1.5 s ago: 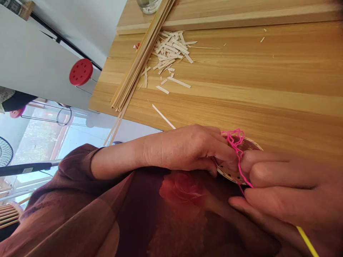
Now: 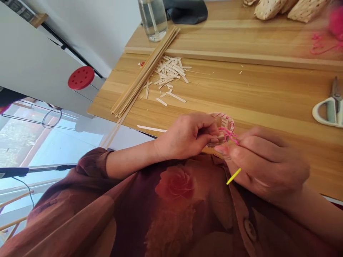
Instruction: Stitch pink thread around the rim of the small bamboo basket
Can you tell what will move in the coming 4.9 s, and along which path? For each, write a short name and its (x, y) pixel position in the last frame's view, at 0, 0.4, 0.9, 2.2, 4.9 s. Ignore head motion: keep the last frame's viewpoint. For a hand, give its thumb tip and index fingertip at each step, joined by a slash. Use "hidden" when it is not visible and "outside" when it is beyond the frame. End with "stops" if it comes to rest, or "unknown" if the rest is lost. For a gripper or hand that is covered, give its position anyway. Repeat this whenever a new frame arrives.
small woven bamboo basket: (221, 131) (223, 116) (214, 109) (193, 104) (201, 99)
yellow plastic needle: (234, 176) (215, 149) (217, 140) (282, 103) (249, 110)
pink thread: (229, 134) (226, 117) (220, 113) (239, 126) (233, 124)
left hand: (214, 140)/(213, 144) (226, 122)/(216, 126) (212, 118)/(211, 123) (190, 108)/(184, 108) (199, 109)/(195, 107)
right hand: (219, 151)/(225, 165) (218, 135)/(218, 148) (210, 130)/(218, 145) (266, 116)/(249, 114) (249, 113)/(255, 110)

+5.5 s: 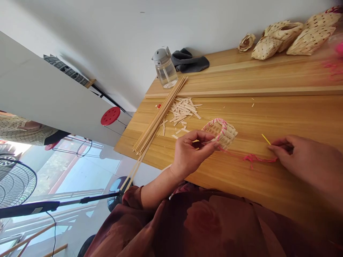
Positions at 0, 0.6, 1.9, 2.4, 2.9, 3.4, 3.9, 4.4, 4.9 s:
small woven bamboo basket: (221, 133) (225, 139) (237, 150) (238, 152) (238, 153) (239, 154) (232, 148) (242, 148) (241, 148)
yellow plastic needle: (267, 140) hidden (231, 155) (232, 156) (233, 158) (232, 160) (234, 160) (229, 158) (225, 157)
pink thread: (254, 158) hidden (241, 175) (242, 180) (242, 182) (242, 182) (238, 183) (252, 193) (248, 193)
left hand: (221, 142)/(212, 141) (225, 145)/(212, 142) (231, 155)/(218, 148) (232, 157)/(220, 150) (232, 158)/(221, 152) (232, 159)/(220, 153) (235, 159)/(222, 155) (241, 187)/(236, 180) (240, 184)/(234, 180)

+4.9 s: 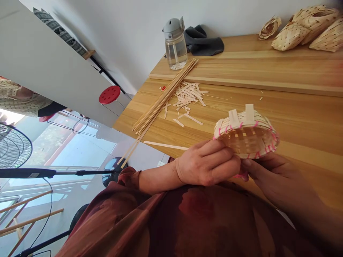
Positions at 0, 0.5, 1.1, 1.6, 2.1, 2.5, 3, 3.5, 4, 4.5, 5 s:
small woven bamboo basket: (246, 133) (232, 137) (241, 163) (243, 169) (241, 191) (242, 193) (244, 194) (240, 149) (241, 135) (238, 135) (238, 133)
yellow plastic needle: (227, 142) (223, 141) (257, 153) (268, 139) (276, 128) (283, 119) (262, 174) outside (222, 187) (228, 170) (234, 144)
pink thread: (242, 176) (230, 166) (244, 167) (251, 156) (255, 149) (251, 149) (243, 157) (230, 169) (220, 167) (224, 157) (223, 161)
left hand: (238, 166)/(232, 163) (231, 160)/(227, 159) (239, 180)/(235, 178) (240, 182)/(234, 175) (246, 196)/(251, 191) (248, 197)/(250, 189) (253, 196)/(245, 177) (246, 143)/(231, 138) (246, 138)/(228, 130) (237, 139)/(224, 132) (240, 142)/(222, 134)
right hand: (237, 161)/(235, 163) (254, 160)/(246, 148) (256, 155)/(250, 156) unknown

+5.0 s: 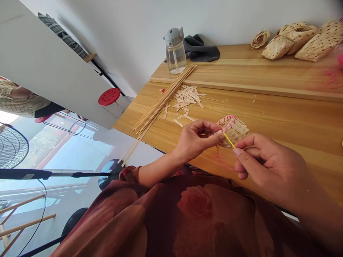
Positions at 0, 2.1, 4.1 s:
small woven bamboo basket: (233, 131) (240, 184) (246, 189)
yellow plastic needle: (229, 141) (286, 129) outside
pink thread: (219, 157) (261, 155) (291, 142)
left hand: (234, 137)/(218, 132) (245, 188)/(245, 184) (244, 197)/(242, 192)
right hand: (234, 151)/(236, 151) (264, 135)/(277, 134) outside

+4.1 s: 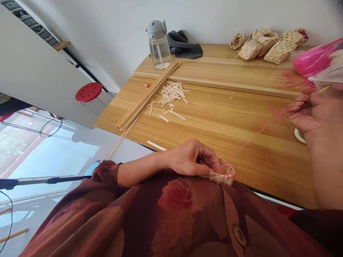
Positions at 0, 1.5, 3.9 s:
small woven bamboo basket: (221, 173) (212, 169) (214, 170)
yellow plastic needle: (324, 89) (234, 149) (256, 160)
pink thread: (260, 131) (219, 154) (228, 159)
left hand: (219, 179)/(218, 176) (213, 166)/(217, 162) (208, 163)/(217, 165)
right hand: (302, 77)/(307, 92) (218, 147)/(227, 161) (219, 165)/(251, 171)

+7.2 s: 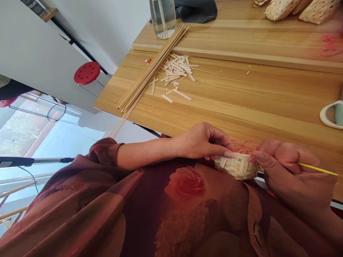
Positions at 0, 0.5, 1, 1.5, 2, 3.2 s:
small woven bamboo basket: (237, 163) (240, 151) (237, 126) (231, 111) (221, 100) (200, 91)
yellow plastic needle: (318, 169) (321, 150) (266, 154) (219, 152) (209, 139) (223, 133)
pink thread: (245, 148) (258, 146) (245, 122) (237, 117) (226, 102) (197, 126)
left hand: (241, 158)/(234, 155) (234, 149)/(235, 153) (234, 138)/(225, 141) (223, 113)/(223, 116) (213, 105)/(213, 107) (193, 95)/(193, 97)
right hand: (250, 155)/(290, 177) (269, 142)/(280, 162) (233, 143)/(240, 158) (220, 139)/(217, 146) (212, 125)/(211, 132) (223, 145)/(217, 144)

